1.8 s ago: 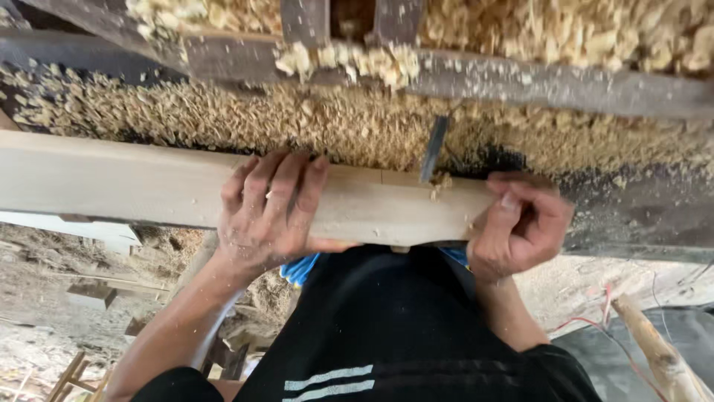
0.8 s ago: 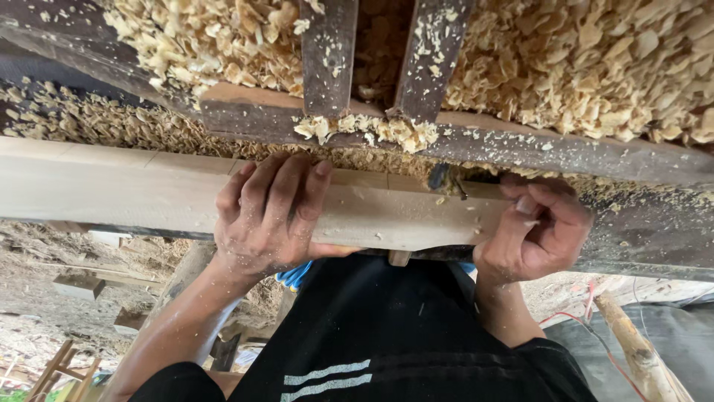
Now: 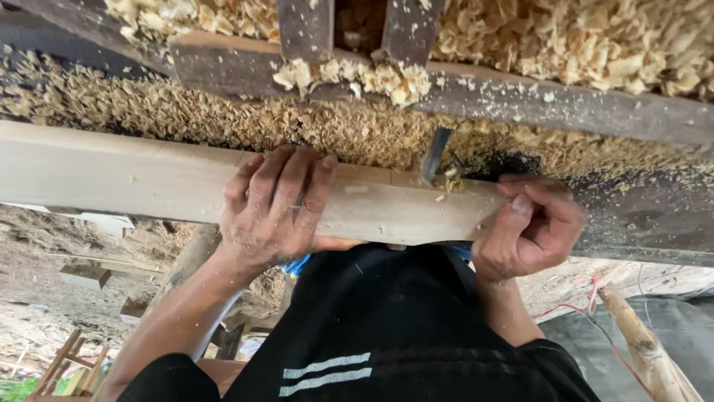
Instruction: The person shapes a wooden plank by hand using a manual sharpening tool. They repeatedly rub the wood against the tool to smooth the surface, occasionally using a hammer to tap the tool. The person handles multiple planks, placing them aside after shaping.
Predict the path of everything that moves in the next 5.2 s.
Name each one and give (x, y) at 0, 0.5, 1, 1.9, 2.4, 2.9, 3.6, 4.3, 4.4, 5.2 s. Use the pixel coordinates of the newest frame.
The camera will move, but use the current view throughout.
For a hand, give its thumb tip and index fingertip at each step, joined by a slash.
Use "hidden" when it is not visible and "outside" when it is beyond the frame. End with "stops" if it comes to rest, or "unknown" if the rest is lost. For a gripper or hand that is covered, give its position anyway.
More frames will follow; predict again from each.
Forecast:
long pale wooden plank: (209, 185) (207, 177) (208, 186) (227, 189) (224, 200) (218, 195) (222, 191) (216, 188) (221, 224) (228, 199)
left hand: (359, 242)/(323, 158) (358, 231)/(321, 146) (385, 243)/(326, 153) (374, 243)/(334, 161) (376, 239)/(327, 152) (379, 266)/(337, 175) (371, 243)/(337, 156) (380, 237)/(330, 150) (372, 263)/(338, 167) (373, 257)/(338, 175)
right hand: (528, 195)/(537, 194) (538, 176)/(545, 177) (541, 186)/(551, 185) (547, 189)/(558, 189) (556, 173)/(561, 171) (532, 209)/(547, 205) (548, 187)/(561, 189) (549, 172)/(560, 171) (531, 197)/(544, 193) (543, 205)/(557, 206)

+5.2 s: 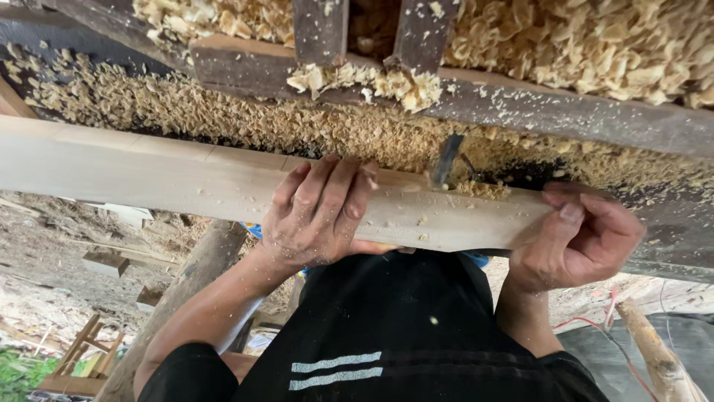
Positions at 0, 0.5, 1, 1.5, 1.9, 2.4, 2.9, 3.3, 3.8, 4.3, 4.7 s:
long pale wooden plank: (251, 186) (253, 184) (250, 177) (244, 184) (249, 203) (247, 174) (252, 186) (254, 174) (252, 203) (258, 184) (247, 210)
left hand: (395, 251)/(363, 166) (400, 247)/(366, 156) (405, 240)/(361, 158) (396, 247)/(359, 161) (402, 239)/(363, 158) (402, 240)/(363, 151) (395, 241)/(358, 163) (401, 242)/(360, 158) (401, 244)/(364, 152) (403, 244)/(365, 160) (398, 252)/(361, 149)
right hand: (578, 204)/(593, 205) (592, 193)/(608, 197) (592, 191)/(602, 193) (580, 195)/(593, 196) (587, 192)/(596, 196) (589, 190)/(597, 195) (595, 195)/(606, 199) (575, 195)/(584, 200) (582, 189)/(592, 188) (587, 196)/(598, 192) (572, 186)/(581, 183)

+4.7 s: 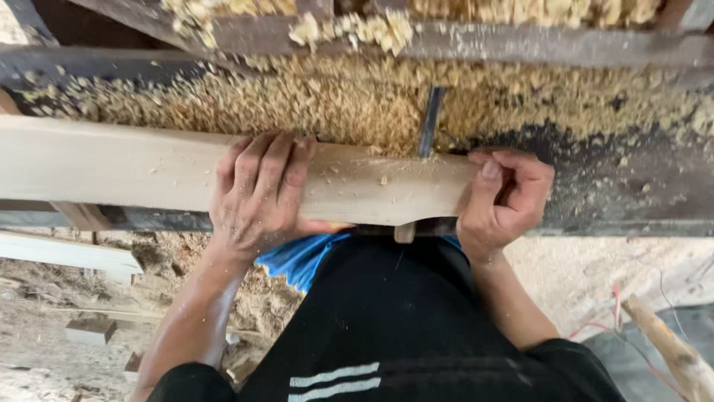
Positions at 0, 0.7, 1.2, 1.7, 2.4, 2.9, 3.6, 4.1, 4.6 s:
long pale wooden plank: (201, 172) (195, 146) (193, 148) (192, 154) (183, 158) (170, 151) (128, 157) (16, 60) (103, 169)
left hand: (354, 214)/(308, 111) (341, 200)/(299, 115) (344, 207)/(290, 107) (329, 212)/(285, 118) (330, 213)/(275, 118) (324, 193)/(256, 106) (306, 229)/(246, 115) (263, 194)/(201, 103) (413, 311)/(407, 280)
right hand: (504, 136)/(513, 135) (503, 141)/(512, 140) (497, 132)/(508, 127) (489, 138)/(506, 138) (485, 124)/(495, 124) (473, 105)/(485, 102) (410, 153)/(413, 140) (394, 210)/(420, 165) (411, 273)/(406, 274)

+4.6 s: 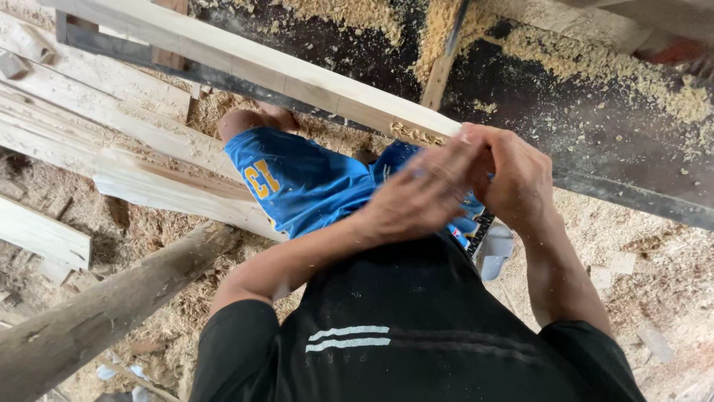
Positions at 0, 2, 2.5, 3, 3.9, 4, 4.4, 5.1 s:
long pale wooden plank: (262, 73) (339, 144) (339, 144) (339, 144) (249, 109) (250, 117) (258, 126) (255, 117)
left hand: (467, 207)/(470, 154) (230, 242)/(244, 241) (223, 238)/(229, 243) unknown
right hand: (473, 148)/(476, 126) (263, 301)/(253, 287) outside/(255, 399) (340, 340)/(356, 352) (517, 194)/(523, 183) (510, 187)/(527, 173) (410, 184)/(449, 130) (404, 167)/(447, 125)

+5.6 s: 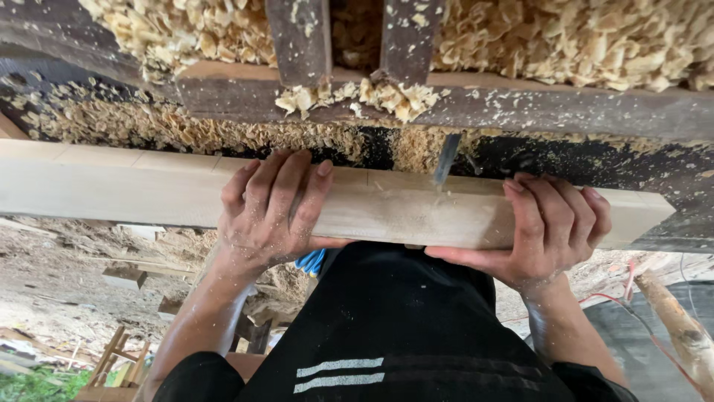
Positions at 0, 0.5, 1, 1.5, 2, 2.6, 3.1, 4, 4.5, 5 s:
long pale wooden plank: (209, 192) (216, 199) (209, 188) (218, 189) (223, 209) (214, 183) (218, 196) (223, 186) (225, 197) (225, 193)
left hand: (354, 242)/(329, 165) (364, 240)/(328, 164) (367, 233)/(324, 155) (374, 248)/(329, 168) (364, 255)/(329, 182) (374, 246)/(333, 165) (363, 245)/(327, 168) (365, 244)/(334, 168) stops
right hand: (433, 251)/(509, 191) (434, 252)/(507, 186) (442, 244)/(519, 167) (440, 254)/(519, 191) (440, 265)/(513, 207) (434, 253)/(512, 196) (440, 255)/(514, 197) (441, 256)/(520, 202) (441, 255)/(517, 201) (442, 253)/(519, 194)

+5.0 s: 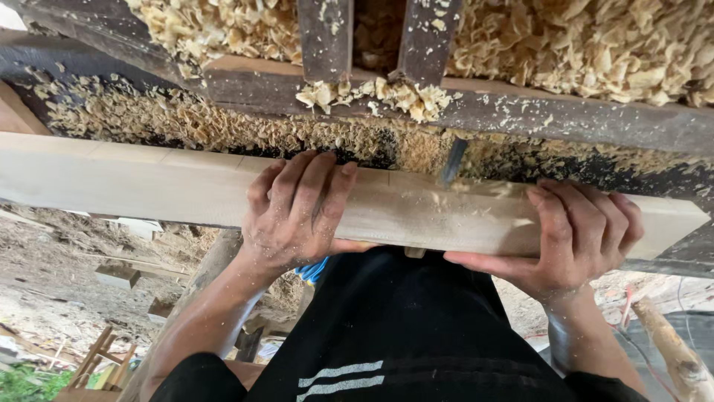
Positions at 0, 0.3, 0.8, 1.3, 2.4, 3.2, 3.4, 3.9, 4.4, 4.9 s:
long pale wooden plank: (234, 191) (230, 190) (229, 197) (233, 203) (237, 190) (240, 201) (241, 208) stops
left hand: (378, 244)/(345, 165) (380, 238)/(342, 156) (387, 262)/(349, 176) (376, 257)/(345, 181) (381, 252)/(354, 178) (385, 257)/(356, 180) (386, 253)/(355, 176) (389, 251)/(357, 173) (391, 251)/(350, 171) (384, 258)/(354, 181)
right hand: (450, 257)/(530, 199) (456, 252)/(544, 185) (446, 265)/(526, 213) (452, 266)/(529, 213) (449, 264)/(531, 215) (449, 265)/(528, 214) (454, 265)/(535, 210) (460, 261)/(541, 202) (466, 254)/(549, 189) (456, 266)/(541, 215)

